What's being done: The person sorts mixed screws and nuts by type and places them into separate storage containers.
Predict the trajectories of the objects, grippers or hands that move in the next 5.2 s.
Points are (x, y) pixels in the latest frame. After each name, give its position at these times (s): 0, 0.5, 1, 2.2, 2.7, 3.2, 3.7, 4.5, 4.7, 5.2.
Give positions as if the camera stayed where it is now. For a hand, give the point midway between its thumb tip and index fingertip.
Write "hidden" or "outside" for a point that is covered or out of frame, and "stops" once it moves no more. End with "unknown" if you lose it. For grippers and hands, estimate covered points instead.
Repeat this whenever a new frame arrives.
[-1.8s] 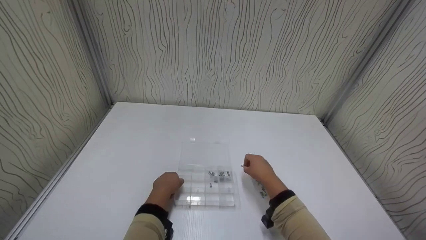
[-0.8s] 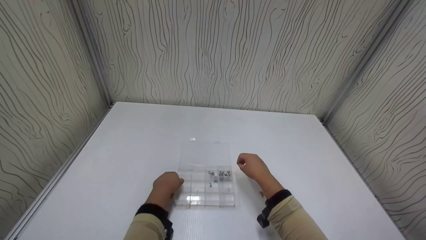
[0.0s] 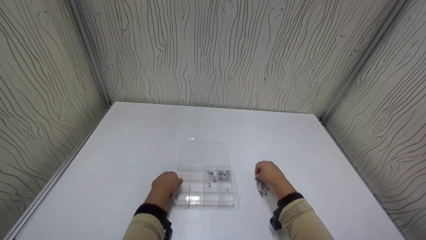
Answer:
small silver screw: hidden (254, 177) (249, 173) (222, 183) hidden hidden hidden hidden hidden hidden
silver screw: hidden hidden hidden hidden hidden (258, 178) (254, 175) (226, 170) hidden hidden
right hand: (263, 181) (261, 182) (256, 180) (243, 179) (263, 183) (265, 188) (260, 183) (231, 175) (233, 174) (254, 178)

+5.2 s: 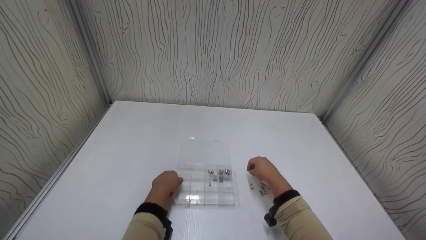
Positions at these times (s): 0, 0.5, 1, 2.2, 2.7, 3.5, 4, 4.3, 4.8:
short silver screw: (251, 185) (251, 185) (251, 185) (251, 185) (251, 185) (251, 185) (249, 182) (247, 179) (232, 179)
right hand: (254, 177) (270, 183) unknown

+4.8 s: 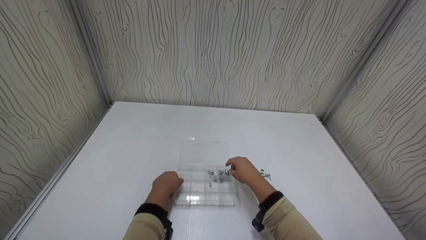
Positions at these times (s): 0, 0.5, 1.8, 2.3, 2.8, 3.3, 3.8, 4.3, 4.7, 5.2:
short silver screw: (232, 179) (216, 179) hidden hidden hidden hidden hidden hidden hidden hidden
short silver screw: (252, 188) (252, 188) (252, 188) (251, 187) (234, 184) (216, 180) (212, 184) (212, 184) (212, 184) hidden
right hand: (235, 175) (224, 185) (256, 191) (259, 194) (243, 184) (225, 185) (223, 185) (243, 176) (259, 177) (260, 179)

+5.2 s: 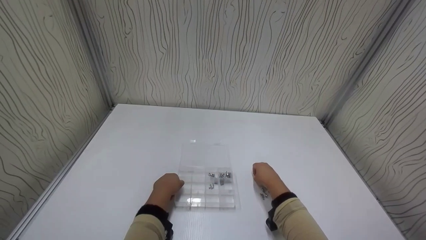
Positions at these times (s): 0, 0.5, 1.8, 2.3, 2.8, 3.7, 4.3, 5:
silver hex nut: (254, 176) (246, 172) (216, 176) (216, 176) (216, 176) hidden hidden hidden
small silver fastener: (262, 180) (262, 180) (262, 180) (262, 180) (261, 177) (239, 174) (231, 179) hidden
right hand: (261, 182) (254, 179) (234, 171) (262, 165) (267, 179) (245, 180) (238, 187) (257, 173)

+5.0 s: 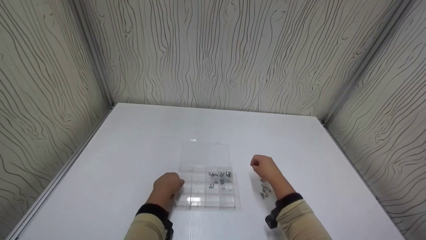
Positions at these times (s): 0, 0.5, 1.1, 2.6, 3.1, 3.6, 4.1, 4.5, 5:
short dark metal screw: (264, 172) (264, 172) (262, 172) (229, 184) (229, 184) (229, 184) (229, 184) (229, 184) hidden
long silver screw: hidden hidden hidden hidden hidden (265, 177) (262, 174) (243, 170) (229, 172)
right hand: (257, 173) (271, 177) (268, 180) (249, 180) (270, 177) (273, 184) (269, 182) (252, 176) (235, 177)

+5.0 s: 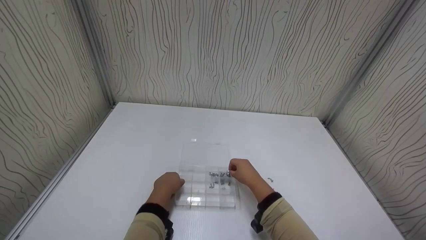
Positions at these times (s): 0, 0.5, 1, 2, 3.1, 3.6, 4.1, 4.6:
small silver screw: (272, 181) hidden hidden (270, 179) (232, 175) (228, 177) hidden hidden
right hand: (235, 177) (244, 174) (269, 174) (276, 185) (239, 182) (236, 184) (250, 179) (267, 182)

